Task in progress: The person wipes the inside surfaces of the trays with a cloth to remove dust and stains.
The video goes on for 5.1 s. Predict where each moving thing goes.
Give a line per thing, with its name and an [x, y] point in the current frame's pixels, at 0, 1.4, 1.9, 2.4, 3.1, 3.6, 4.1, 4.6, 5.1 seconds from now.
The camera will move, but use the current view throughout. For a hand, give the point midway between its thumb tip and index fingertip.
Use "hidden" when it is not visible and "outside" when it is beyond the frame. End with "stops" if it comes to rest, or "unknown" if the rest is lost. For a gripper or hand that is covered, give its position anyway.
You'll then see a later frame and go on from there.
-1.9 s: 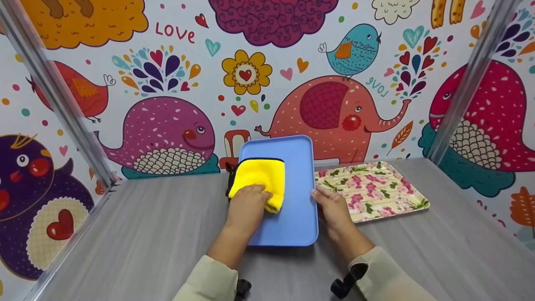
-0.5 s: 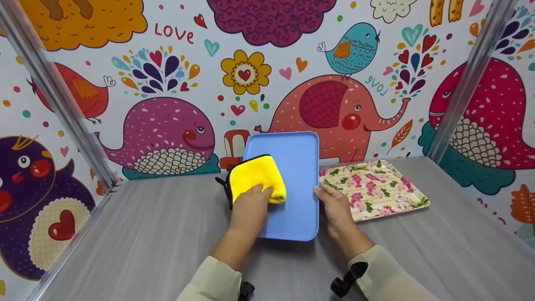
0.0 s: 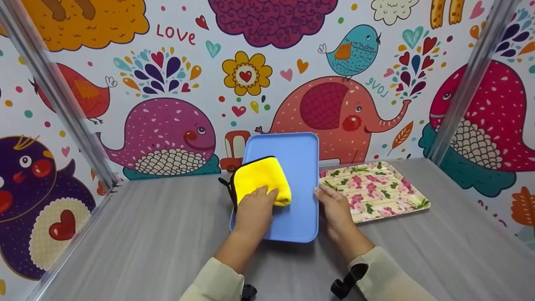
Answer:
blue plastic tray: [278, 186] [276, 185] [275, 185] [274, 185] [275, 187] [278, 185] [281, 184] [287, 183] [289, 182]
yellow cloth with black trim: [261, 182] [275, 187] [281, 188] [286, 191] [284, 193] [278, 192] [272, 191] [263, 191] [256, 191]
left hand: [274, 202] [290, 209] [295, 211] [300, 214] [293, 218] [288, 217] [281, 215] [274, 214] [267, 213]

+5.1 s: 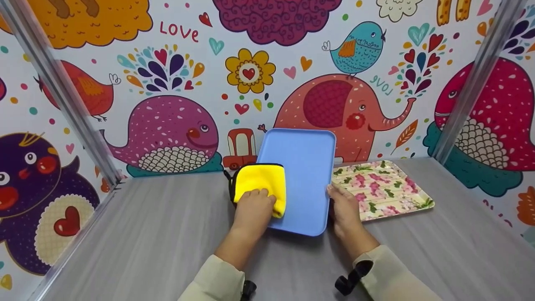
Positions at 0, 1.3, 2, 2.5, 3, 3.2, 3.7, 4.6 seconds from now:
yellow cloth with black trim: [258, 189] [269, 189] [283, 192] [290, 194] [295, 196] [296, 197] [295, 200] [292, 201]
left hand: [270, 211] [287, 208] [301, 213] [307, 216] [310, 219] [313, 221] [314, 226] [305, 231]

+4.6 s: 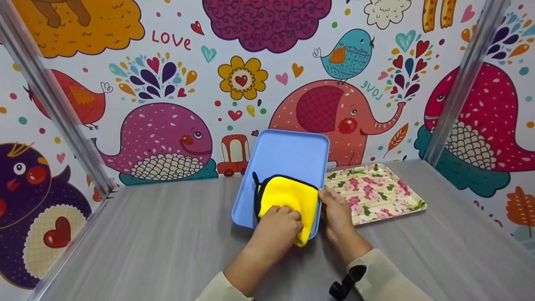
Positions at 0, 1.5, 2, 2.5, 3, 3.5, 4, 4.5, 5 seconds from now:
yellow cloth with black trim: [287, 207] [251, 205] [247, 203] [243, 200] [246, 200] [251, 204] [259, 203] [266, 202] [273, 201]
left hand: [300, 237] [265, 229] [261, 227] [259, 221] [264, 213] [272, 211] [280, 210] [286, 212] [293, 215]

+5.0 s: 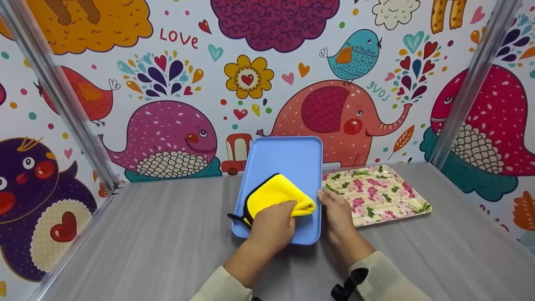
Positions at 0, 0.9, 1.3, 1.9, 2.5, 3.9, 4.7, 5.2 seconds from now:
yellow cloth with black trim: [277, 200] [283, 201] [279, 199] [269, 194] [262, 191] [249, 190] [265, 187] [273, 188]
left hand: [297, 214] [299, 224] [292, 223] [282, 216] [275, 211] [269, 198] [284, 198] [293, 200]

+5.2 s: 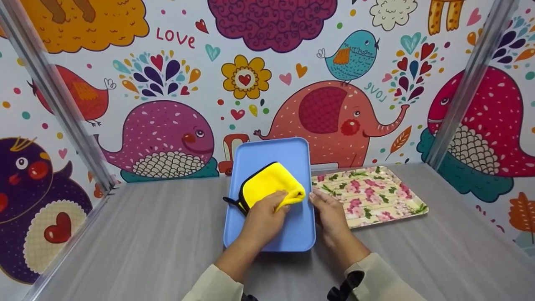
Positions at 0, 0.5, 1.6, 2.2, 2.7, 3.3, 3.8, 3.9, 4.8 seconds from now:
blue plastic tray: [270, 192] [270, 193] [270, 192] [271, 194] [269, 195] [268, 196] [266, 198] [266, 198] [263, 202]
yellow cloth with black trim: [270, 189] [275, 190] [277, 190] [271, 185] [253, 174] [242, 167] [244, 165] [246, 164] [262, 170]
left hand: [290, 201] [294, 206] [294, 211] [280, 210] [262, 196] [254, 186] [259, 176] [262, 174] [279, 181]
right hand: [310, 195] [310, 195] [310, 195] [308, 195] [308, 196] [307, 197] [305, 198] [304, 198] [299, 200]

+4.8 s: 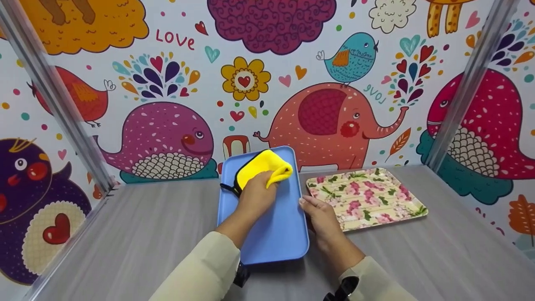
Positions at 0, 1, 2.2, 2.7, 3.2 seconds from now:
blue plastic tray: [262, 204] [231, 216] [227, 223] stops
yellow cloth with black trim: [261, 171] [237, 175] [241, 180] stops
left hand: [278, 183] [233, 173] [239, 178] stops
right hand: [298, 202] [264, 214] [263, 227] [264, 230] [283, 206]

